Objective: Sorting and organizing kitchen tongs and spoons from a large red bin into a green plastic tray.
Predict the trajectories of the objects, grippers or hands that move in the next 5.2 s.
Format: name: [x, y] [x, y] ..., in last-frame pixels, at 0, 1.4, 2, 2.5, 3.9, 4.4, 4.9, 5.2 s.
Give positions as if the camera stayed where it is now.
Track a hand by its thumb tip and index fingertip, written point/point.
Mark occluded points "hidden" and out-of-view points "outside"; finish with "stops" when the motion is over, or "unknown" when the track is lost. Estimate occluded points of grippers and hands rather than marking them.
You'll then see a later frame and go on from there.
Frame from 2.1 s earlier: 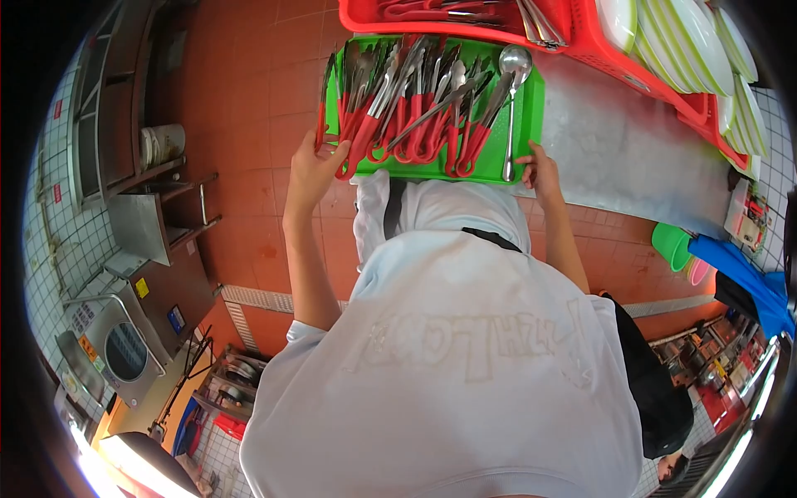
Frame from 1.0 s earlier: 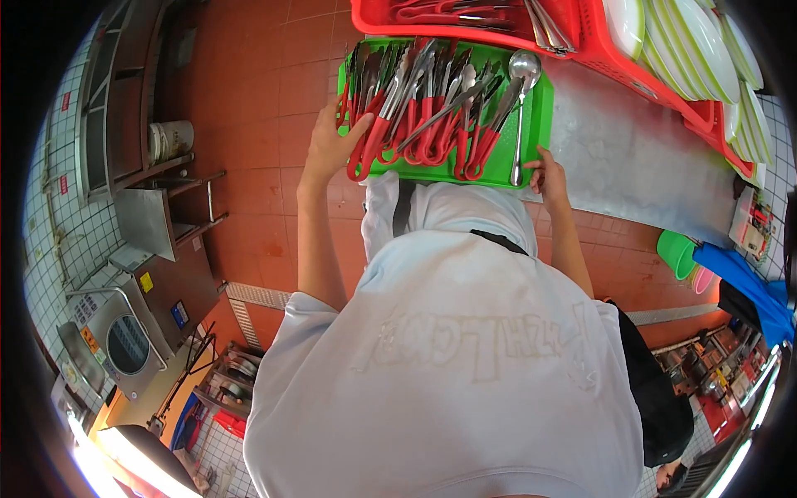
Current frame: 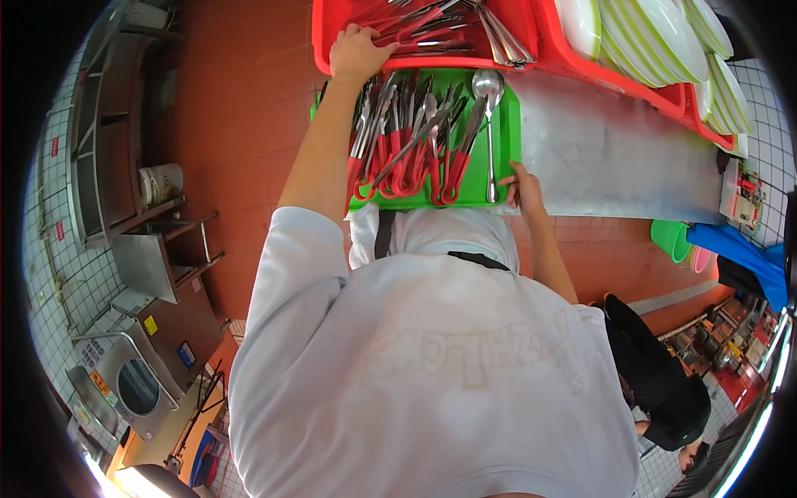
red-handled metal tongs: [421, 50] [402, 43] [374, 75] [492, 144] [463, 147] stops
left hand: [397, 47]/[373, 32] [373, 38]/[354, 34] [311, 103]/[330, 132] [457, 175]/[456, 161] [399, 158]/[359, 125] [396, 152]/[357, 125] [380, 65]/[370, 54] [411, 48]/[396, 35]
right hand: [514, 162]/[501, 184] [510, 160]/[498, 182] [513, 152]/[498, 165] [479, 144]/[471, 139] [446, 151]/[477, 158] [457, 151]/[479, 153] [507, 157]/[508, 182] [503, 158]/[507, 184]

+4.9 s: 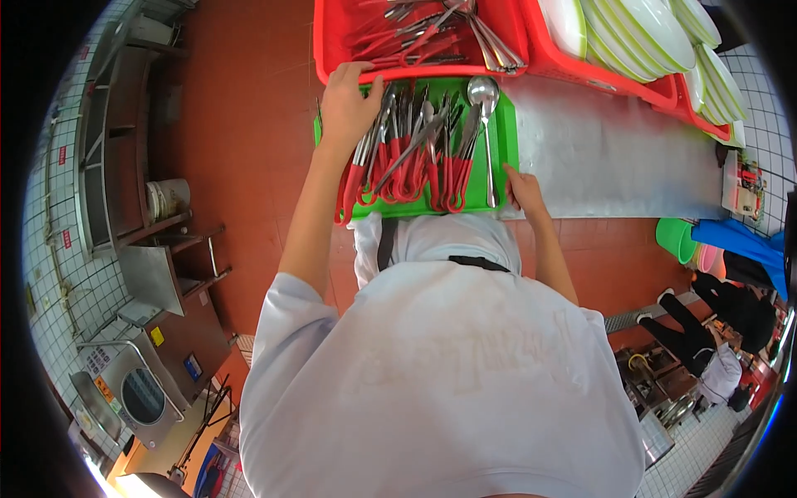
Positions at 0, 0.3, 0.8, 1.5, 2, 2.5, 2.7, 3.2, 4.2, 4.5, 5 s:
red-handled metal tongs: [423, 37] [423, 37] [426, 36] [413, 25] [387, 28] [475, 120] [510, 164] [510, 173] [469, 167] [465, 160] [461, 159]
left hand: [379, 78]/[369, 67] [408, 62]/[394, 50] [410, 65]/[399, 53] [393, 45]/[382, 45] [337, 68]/[343, 75] [450, 179]/[461, 176] [463, 203]/[468, 200] [470, 215]/[460, 197] [445, 216]/[440, 206] [439, 213]/[429, 198] [437, 210]/[428, 194]
right hand: [506, 164]/[509, 189] [503, 165]/[508, 191] [502, 167]/[503, 193] [498, 166]/[493, 191] [494, 165]/[487, 187] [486, 171]/[462, 142] [494, 189]/[473, 156] [485, 186]/[481, 164] [437, 187]/[465, 175] [435, 177]/[461, 165] [453, 176]/[462, 161]

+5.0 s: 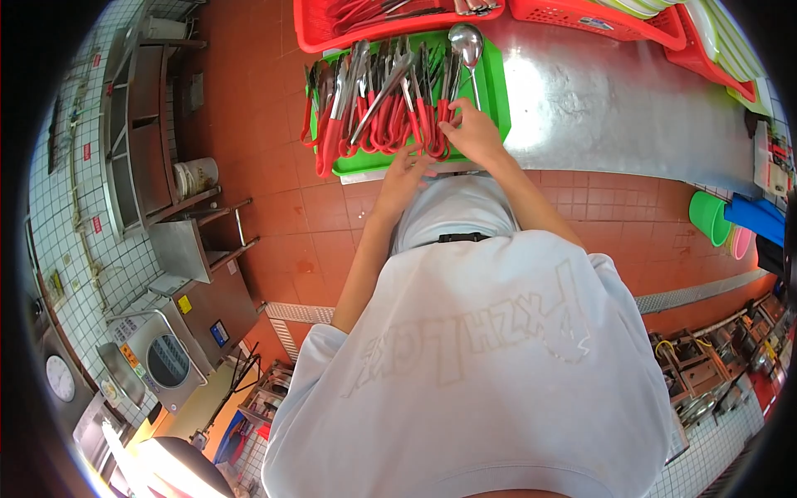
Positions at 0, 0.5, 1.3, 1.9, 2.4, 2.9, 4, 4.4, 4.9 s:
steel serving spoon: hidden hidden outside outside [489, 21] [514, 82] [478, 94] [471, 93] [471, 93]
left hand: [426, 158]/[421, 144] [421, 156]/[420, 147] [411, 149]/[418, 145] [414, 152]/[418, 147] [420, 155]/[421, 149] stops
right hand: [443, 124]/[455, 109] [482, 61]/[482, 64] [476, 7]/[501, 14] [491, 11]/[491, 29] [515, 76]/[507, 92] [534, 156]/[525, 172] [493, 149]/[495, 170] [502, 139]/[505, 146] [498, 98]/[496, 100]

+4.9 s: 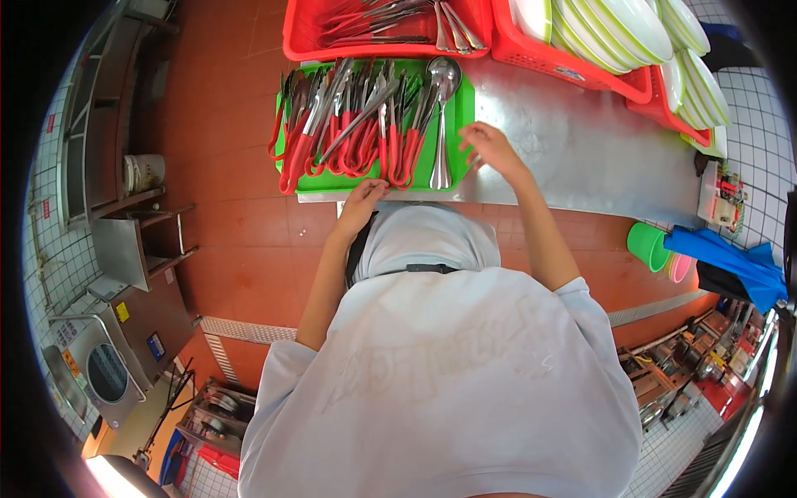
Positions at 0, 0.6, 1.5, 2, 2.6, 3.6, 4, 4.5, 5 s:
steel serving spoon: hidden hidden hidden [443, 17] [435, 5] outside [421, 14] [416, 6] outside
left hand: [380, 185]/[384, 183] [380, 185]/[388, 187] [378, 184]/[386, 188] [376, 184]/[383, 185] [369, 188]/[374, 188] [393, 54]/[394, 51] [400, 49]/[390, 39] [392, 32]/[379, 36] [380, 33]/[371, 48]
right hand: [465, 133]/[461, 135] [474, 39]/[482, 64] [489, 50]/[479, 64] [483, 49]/[472, 66] [402, 34]/[427, 37] [480, 161]/[482, 163] [468, 182]/[463, 186] [473, 183]/[468, 186] [479, 164]/[471, 165]

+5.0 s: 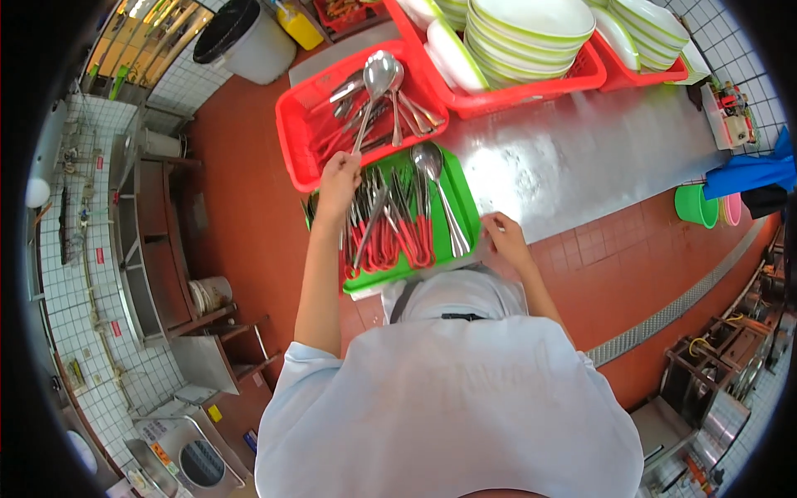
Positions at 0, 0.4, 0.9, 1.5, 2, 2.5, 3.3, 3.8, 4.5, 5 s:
steel serving spoon: [369, 107] [470, 208] [470, 212] [450, 196] stops
steel serving spoon: [395, 106] [395, 106] [395, 106] [395, 106] [395, 106] [395, 106] [395, 104] [384, 108] [420, 188] [470, 229]
left hand: [356, 150]/[355, 165] [448, 253]/[442, 259] [419, 267]/[425, 266] [395, 284]/[400, 283] [398, 285]/[401, 284] [415, 214]/[419, 208] [400, 128]/[384, 128] [387, 114]/[384, 125] [414, 238]/[416, 238] [459, 267]/[458, 266]
right hand: [487, 220]/[482, 223] [464, 228]/[454, 232] [475, 226]/[473, 226] [456, 207]/[459, 206] [464, 210]/[469, 205] [457, 223]/[469, 241] [464, 217]/[466, 239] [461, 216]/[464, 238] [458, 220]/[452, 229] [466, 243]/[464, 252]

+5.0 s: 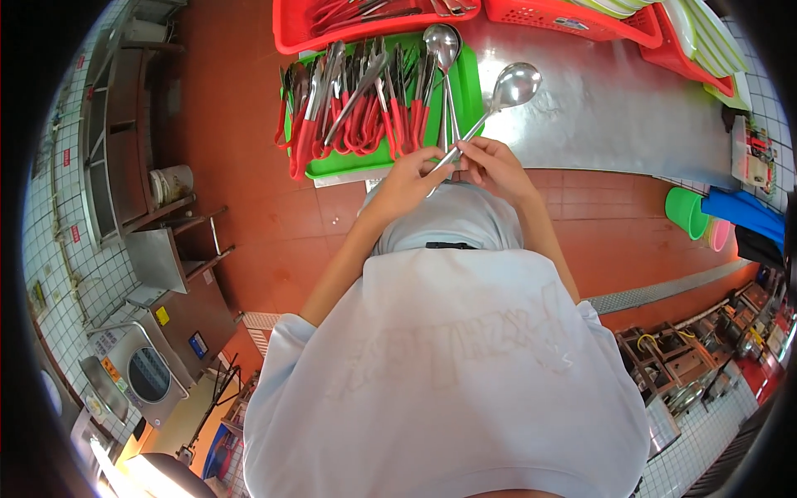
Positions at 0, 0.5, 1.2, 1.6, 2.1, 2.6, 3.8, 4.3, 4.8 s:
steel serving spoon: [476, 127] [474, 114] [458, 93] [448, 92] stops
steel serving spoon: hidden hidden hidden hidden outside outside outside outside [495, 94]
left hand: [451, 169]/[448, 169] [406, 164]/[410, 165] [354, 225]/[357, 229] [364, 234]/[365, 235] [374, 232]/[373, 230] [380, 232]/[380, 229] [369, 228]/[370, 223] [366, 222]/[368, 219] [355, 202]/[360, 202]
right hand: [464, 145]/[458, 155] [471, 133]/[471, 141] [463, 109]/[467, 115] [460, 107]/[471, 111] [463, 23]/[470, 26] [451, 3]/[472, 3] outside outside [492, 158]/[489, 156]

